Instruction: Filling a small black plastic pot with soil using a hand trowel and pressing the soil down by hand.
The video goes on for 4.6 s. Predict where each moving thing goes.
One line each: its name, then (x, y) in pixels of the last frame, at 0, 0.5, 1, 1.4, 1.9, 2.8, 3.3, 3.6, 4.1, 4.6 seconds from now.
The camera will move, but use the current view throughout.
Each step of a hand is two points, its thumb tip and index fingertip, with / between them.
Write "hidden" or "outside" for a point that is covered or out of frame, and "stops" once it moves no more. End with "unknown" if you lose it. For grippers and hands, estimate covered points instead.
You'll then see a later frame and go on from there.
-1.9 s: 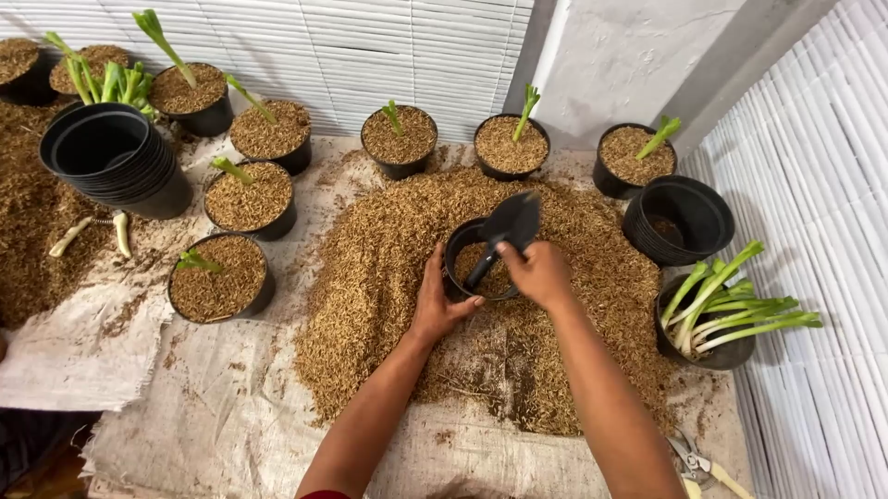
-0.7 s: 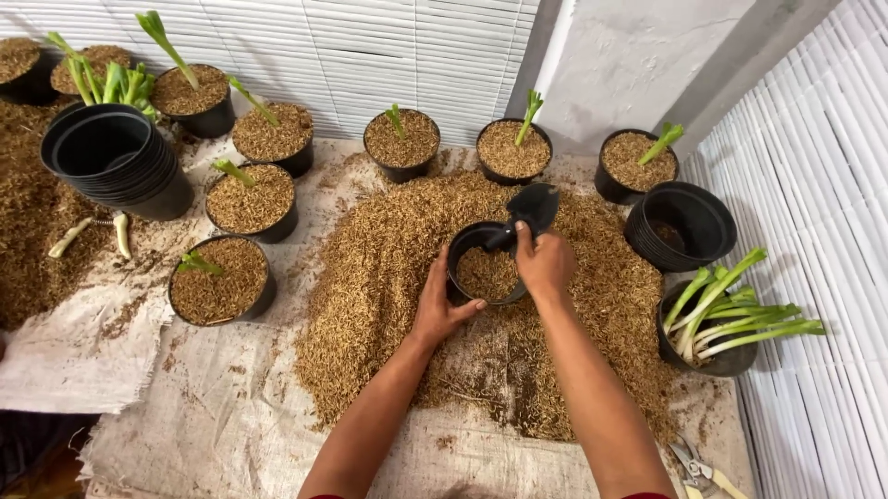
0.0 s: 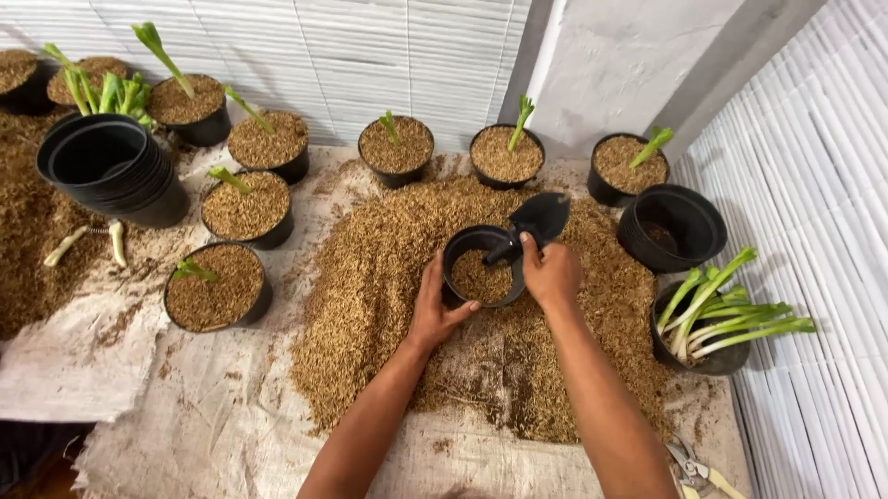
black hand trowel: (531, 226) (504, 232) (502, 240) (523, 234) (514, 242) (525, 241) (515, 233) (522, 223) (593, 193) (577, 278)
left hand: (478, 302)/(439, 248) (476, 301)/(440, 250) (485, 308)/(441, 250) (471, 296)/(436, 249) (477, 303)/(437, 249) (479, 306)/(442, 250) (464, 293)/(437, 251) (452, 286)/(430, 250) (484, 313)/(439, 249) (487, 314)/(438, 247)
right hand: (528, 238)/(535, 278) (498, 244)/(513, 281) (500, 255)/(519, 288) (520, 246)/(536, 282) (512, 255)/(530, 287) (524, 258)/(546, 290) (515, 251)/(532, 273) (517, 239)/(532, 257) (580, 206)/(578, 205) (567, 302)/(579, 289)

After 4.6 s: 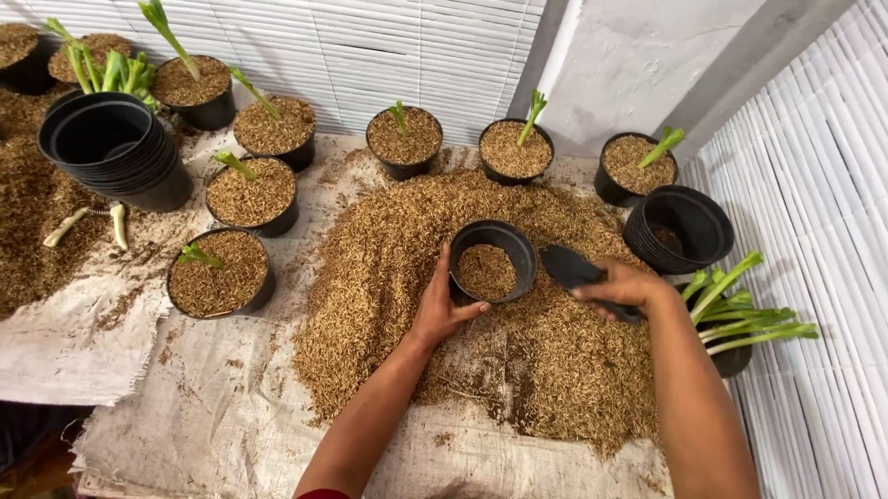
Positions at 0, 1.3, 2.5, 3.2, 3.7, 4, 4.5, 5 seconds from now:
black hand trowel: (583, 276) (594, 253) (583, 252) (554, 248) (554, 258) (524, 265) (531, 257) (559, 209)
right hand: (573, 299)/(584, 287) (620, 272)/(618, 267) (602, 270)/(601, 257) (585, 264)/(579, 252) (592, 275)/(589, 263) (574, 277)/(564, 270) (576, 284)/(580, 262) (539, 233)/(529, 226)

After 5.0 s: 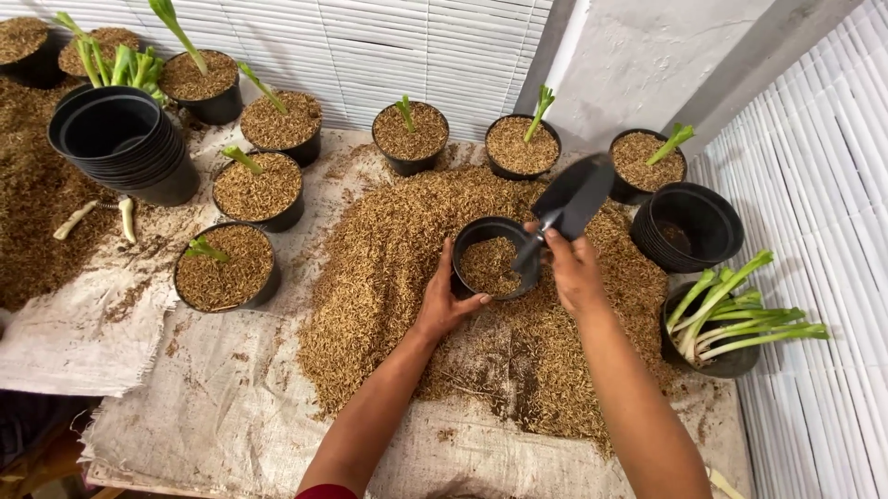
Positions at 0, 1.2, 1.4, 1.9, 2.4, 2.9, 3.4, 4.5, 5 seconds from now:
black hand trowel: (566, 207) (539, 220) (531, 230) (521, 223) (517, 220) (527, 221) (549, 228) (502, 221) (500, 223)
right hand: (546, 230)/(536, 224) (533, 238)/(542, 273) (530, 246)/(541, 282) (513, 236)/(525, 274) (507, 238)/(521, 276) (523, 237)/(538, 266) (539, 247)/(554, 282) (502, 234)/(512, 268) (494, 236)/(507, 273)

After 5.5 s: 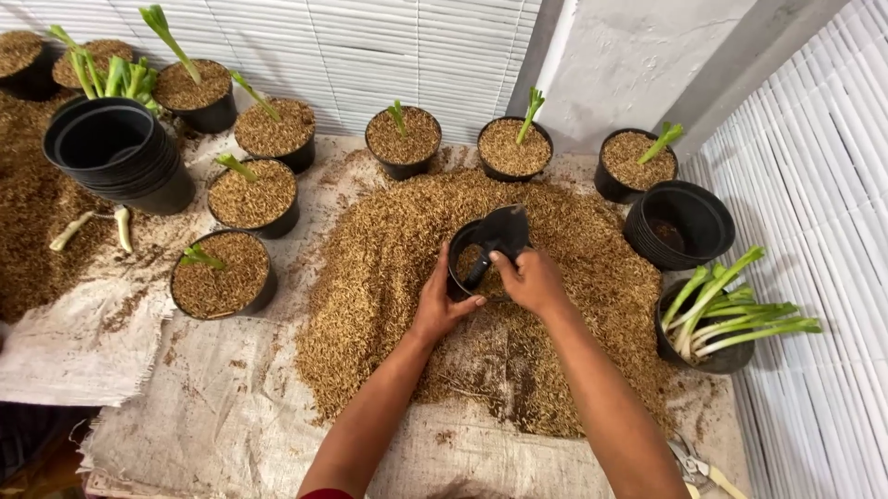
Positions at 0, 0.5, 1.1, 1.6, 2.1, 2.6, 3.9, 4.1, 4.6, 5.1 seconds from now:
black hand trowel: (498, 238) (534, 233) (536, 220) (529, 223) (507, 229) (514, 223) (542, 231) (541, 229) (527, 221) (506, 225)
left hand: (487, 302)/(447, 243) (488, 302)/(446, 240) (459, 280)/(446, 245) (481, 289)/(446, 240) (477, 294)/(446, 244) (482, 297)/(445, 241) stops
right hand: (493, 257)/(518, 292) (526, 254)/(548, 289) (532, 239)/(546, 266) (526, 239)/(535, 274) (505, 238)/(519, 271) (507, 235)/(522, 269) (530, 250)/(549, 279) (529, 251)/(544, 281) (522, 233)/(535, 265) (497, 233)/(504, 258)

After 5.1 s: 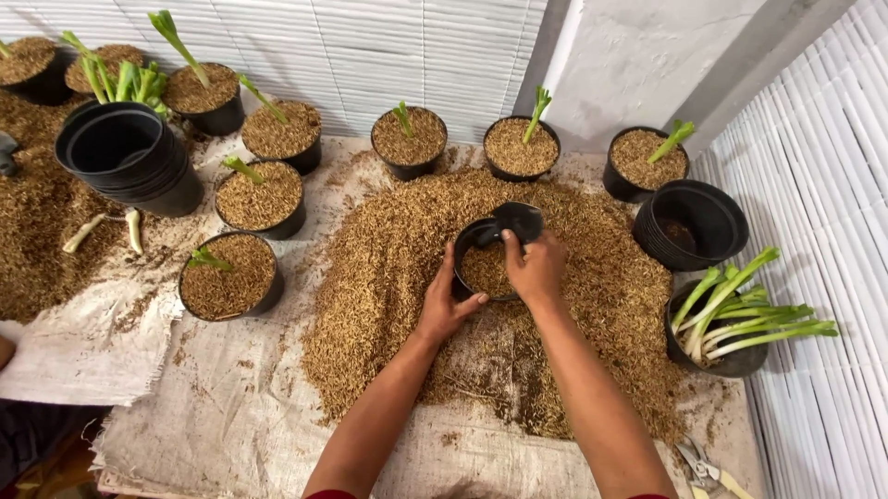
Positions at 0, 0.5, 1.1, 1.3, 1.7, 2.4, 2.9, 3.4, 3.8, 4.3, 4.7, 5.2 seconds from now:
black hand trowel: (512, 225) (498, 234) (542, 225) (539, 234) (518, 241) (572, 261) (585, 267) (555, 253) (572, 254) (587, 241) (554, 250) (548, 254)
left hand: (489, 298)/(451, 241) (487, 298)/(451, 246) (489, 295)/(449, 240) (491, 297)/(452, 242) (502, 308)/(455, 240) (494, 308)/(458, 263) (494, 310)/(457, 256) (493, 308)/(454, 256) (494, 311)/(447, 247) stops
right hand: (503, 233)/(510, 258) (489, 239)/(512, 274) (535, 237)/(542, 267) (525, 244)/(544, 280) (507, 243)/(522, 278) (595, 287)/(606, 292) (612, 305)/(615, 300) (564, 269)/(566, 257) (587, 277)/(584, 269) (612, 275)/(608, 263) (590, 262)/(583, 254) (583, 261)/(584, 258)

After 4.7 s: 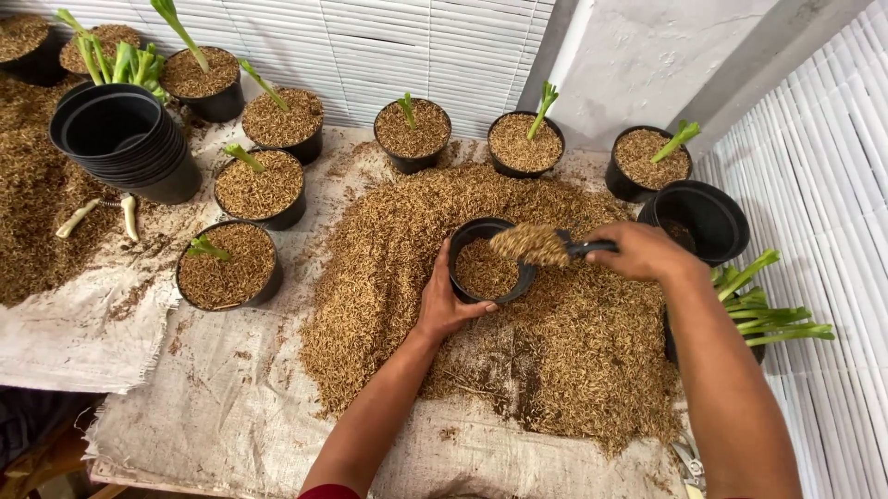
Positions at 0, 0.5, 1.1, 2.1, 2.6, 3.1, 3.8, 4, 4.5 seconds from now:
black hand trowel: (558, 247) (551, 251) (524, 244) (540, 224) (538, 214) (525, 219) (513, 224) (519, 218) (533, 205)
right hand: (594, 260)/(587, 252) (586, 259)/(587, 256) (564, 251)/(570, 247) (527, 239)/(539, 264) (523, 225)/(539, 266) (511, 230)/(522, 268) (501, 238)/(516, 275) (503, 234)/(516, 269) (514, 217)/(523, 257)

